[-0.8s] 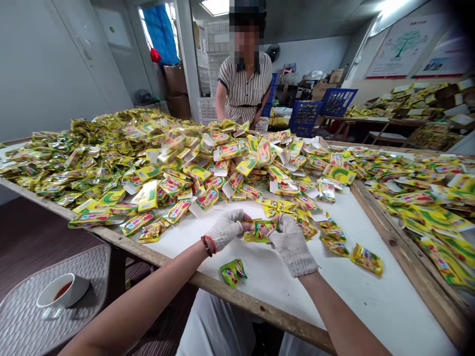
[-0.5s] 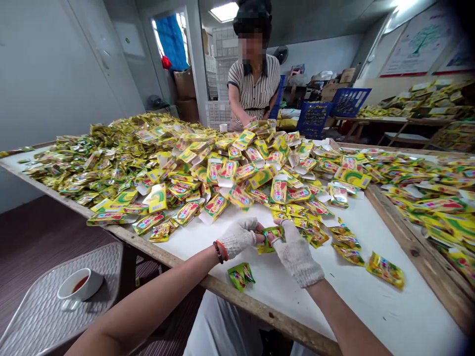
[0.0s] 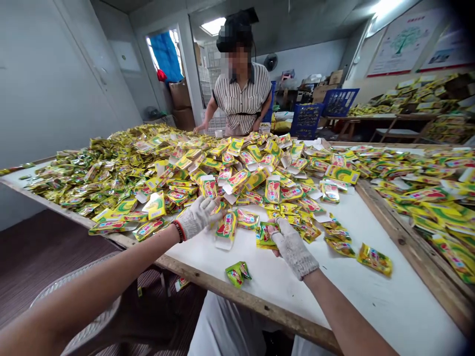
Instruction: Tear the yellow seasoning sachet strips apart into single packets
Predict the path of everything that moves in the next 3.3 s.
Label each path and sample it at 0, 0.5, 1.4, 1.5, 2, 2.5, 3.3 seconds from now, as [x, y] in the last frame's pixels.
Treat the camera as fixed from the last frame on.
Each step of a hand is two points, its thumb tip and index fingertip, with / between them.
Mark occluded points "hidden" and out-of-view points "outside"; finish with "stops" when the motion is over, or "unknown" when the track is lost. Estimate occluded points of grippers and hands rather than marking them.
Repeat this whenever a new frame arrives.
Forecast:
small yellow carton with red label: [226, 226] [243, 230] [248, 241] [249, 245] [253, 247] [252, 247] [252, 240]
small yellow carton with white flap: [209, 188] [215, 205] [209, 213] stops
left hand: [212, 214]/[224, 210] [215, 209]/[225, 208] [253, 252]/[249, 230] [252, 254]/[249, 233] [252, 253]/[256, 230] [252, 253]/[255, 227] [257, 250]/[251, 217]
right hand: [267, 226]/[267, 223] [268, 228]/[271, 229] [268, 233]/[267, 228] [266, 236]/[264, 231] [265, 237]/[262, 230] [266, 237]/[269, 245] [257, 239]/[256, 246]

